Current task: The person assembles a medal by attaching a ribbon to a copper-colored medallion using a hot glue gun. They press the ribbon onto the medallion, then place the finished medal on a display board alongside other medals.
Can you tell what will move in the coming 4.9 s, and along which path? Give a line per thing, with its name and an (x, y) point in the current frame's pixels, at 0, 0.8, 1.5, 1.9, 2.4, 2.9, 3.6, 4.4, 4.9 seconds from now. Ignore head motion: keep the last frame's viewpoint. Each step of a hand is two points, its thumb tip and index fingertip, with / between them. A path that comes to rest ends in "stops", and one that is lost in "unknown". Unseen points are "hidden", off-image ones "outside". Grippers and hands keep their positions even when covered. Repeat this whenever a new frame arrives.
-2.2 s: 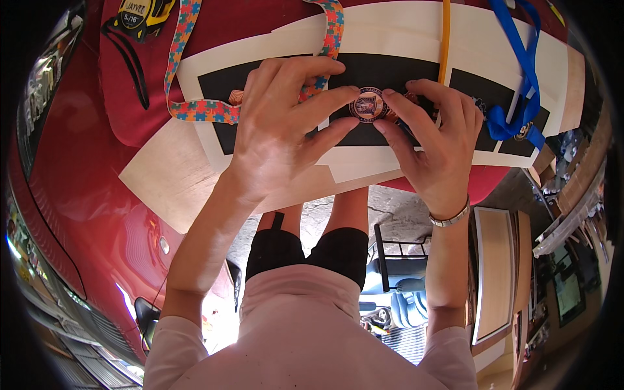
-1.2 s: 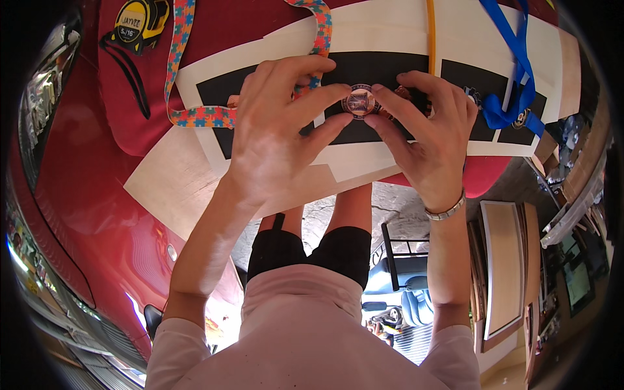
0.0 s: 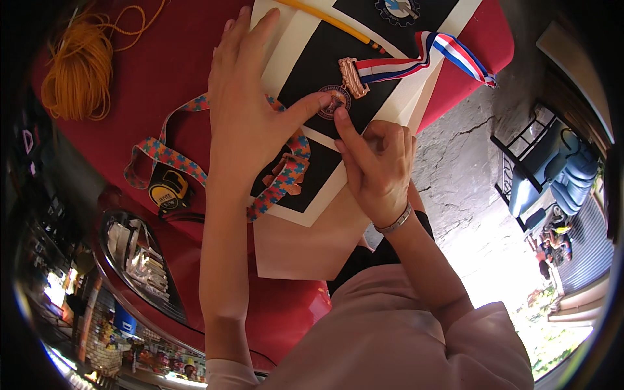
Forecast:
left hand: (325, 98)/(286, 10) (314, 88)/(262, 12) (316, 90)/(254, 11) (322, 95)/(255, 11) (318, 90)/(257, 11) (315, 88)/(254, 12) (323, 94)/(256, 11) (266, 59)/(241, 15) (331, 95)/(244, 14)
right hand: (340, 146)/(337, 113) (340, 142)/(343, 111) (346, 134)/(342, 107) (341, 135)/(339, 106) (345, 136)/(342, 109) (336, 144)/(343, 116) (335, 138)/(334, 108) (410, 125)/(419, 117) (330, 103)/(370, 102)

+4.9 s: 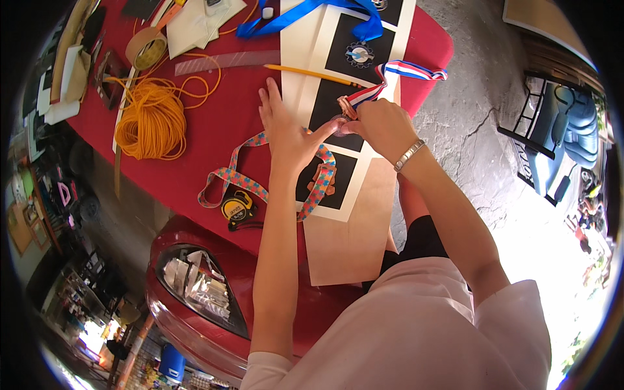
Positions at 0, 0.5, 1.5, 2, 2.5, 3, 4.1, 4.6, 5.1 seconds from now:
copper medal with red, white and blue ribbon: (340, 126) (345, 123) (352, 117) (354, 117) (349, 121) (351, 118) (354, 113) (351, 112) (344, 124)
left hand: (339, 124)/(272, 82) (343, 120)/(281, 75) (342, 116)/(288, 74) (334, 114)/(287, 75) (356, 152)/(317, 141) (406, 131)/(351, 122) (408, 125)/(353, 119) (405, 126)/(350, 121) (348, 116)/(276, 122)
right hand: (340, 130)/(366, 123) (346, 128)/(366, 118) (350, 123)/(371, 114) (353, 125)/(366, 110) (344, 119)/(349, 100) (344, 106)/(346, 99) (347, 104)/(346, 96) (347, 107)/(347, 95) (316, 78)/(333, 69)

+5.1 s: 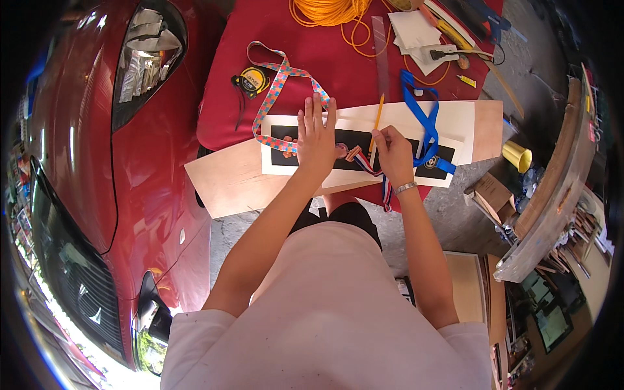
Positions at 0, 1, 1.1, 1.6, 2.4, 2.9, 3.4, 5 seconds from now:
right hand: (374, 129)/(380, 138) (358, 166)/(367, 160) (355, 168)/(364, 161) (368, 158)/(368, 154) (354, 159)/(357, 145) (348, 160)/(359, 147) (357, 155)/(362, 147) unknown

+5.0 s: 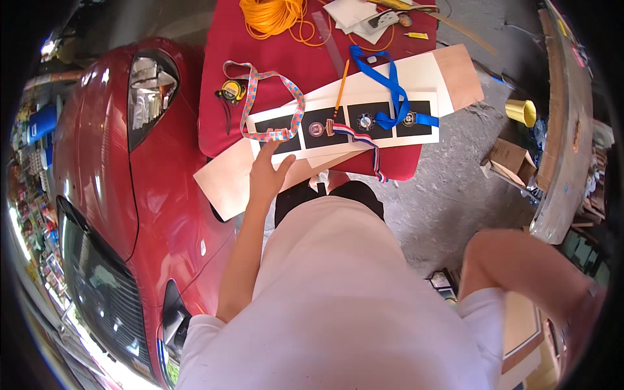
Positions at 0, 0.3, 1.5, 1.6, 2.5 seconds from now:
left hand: (293, 157)/(277, 142) (300, 166)/(288, 149) (367, 135)/(358, 117) (369, 128)/(361, 109) (360, 133)/(356, 116)

